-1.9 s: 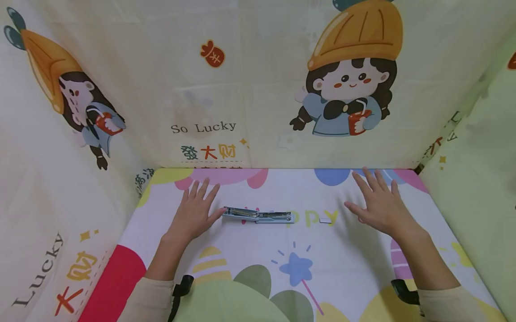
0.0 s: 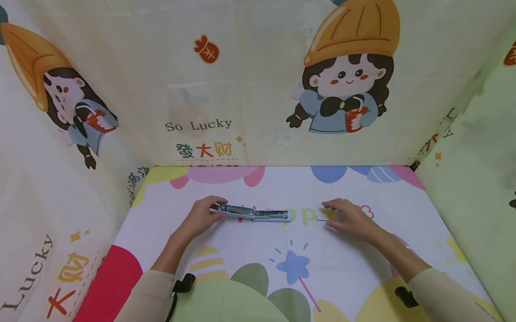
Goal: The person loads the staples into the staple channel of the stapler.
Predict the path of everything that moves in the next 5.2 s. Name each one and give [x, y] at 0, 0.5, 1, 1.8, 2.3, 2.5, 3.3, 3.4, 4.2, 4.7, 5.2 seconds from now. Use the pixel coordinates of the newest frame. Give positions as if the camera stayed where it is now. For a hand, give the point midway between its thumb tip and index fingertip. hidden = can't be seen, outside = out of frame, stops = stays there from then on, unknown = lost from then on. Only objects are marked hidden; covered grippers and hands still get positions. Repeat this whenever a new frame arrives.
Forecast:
strip of silver staples: [322, 217] [322, 217] [321, 218] [316, 214] [301, 208] [294, 207] [272, 209] [270, 209] [265, 212] stops
right hand: [326, 216] [319, 220] [321, 222] [317, 218] [303, 211] [295, 210] [270, 212] [268, 212] [264, 215] stops

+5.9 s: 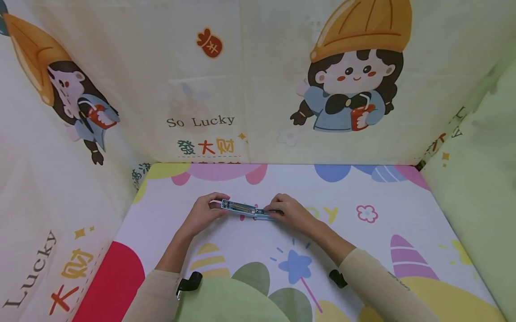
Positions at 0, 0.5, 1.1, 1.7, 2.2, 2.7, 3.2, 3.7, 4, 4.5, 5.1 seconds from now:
light blue stapler: [254, 212] [254, 212] [255, 212] [256, 213] [256, 213] [257, 212] [258, 213] [259, 212] [260, 212] [263, 211] [266, 211]
left hand: [227, 206] [227, 207] [227, 206] [228, 206] [227, 207] [228, 206] [229, 204] [233, 202] [235, 201] [244, 200] [252, 198]
right hand: [267, 215] [268, 217] [274, 218] [281, 219] [283, 218] [291, 218] stops

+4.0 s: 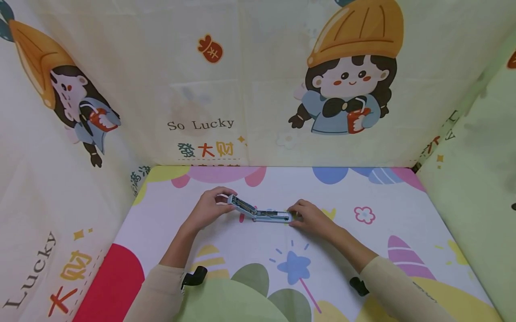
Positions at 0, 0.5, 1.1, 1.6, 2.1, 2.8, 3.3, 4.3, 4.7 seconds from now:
light blue stapler: [259, 213] [262, 212] [265, 212] [268, 212] [270, 211] [275, 212] stops
left hand: [235, 202] [243, 201] [251, 199] [260, 200] [269, 201] [280, 206] [284, 209] [277, 212] [278, 212]

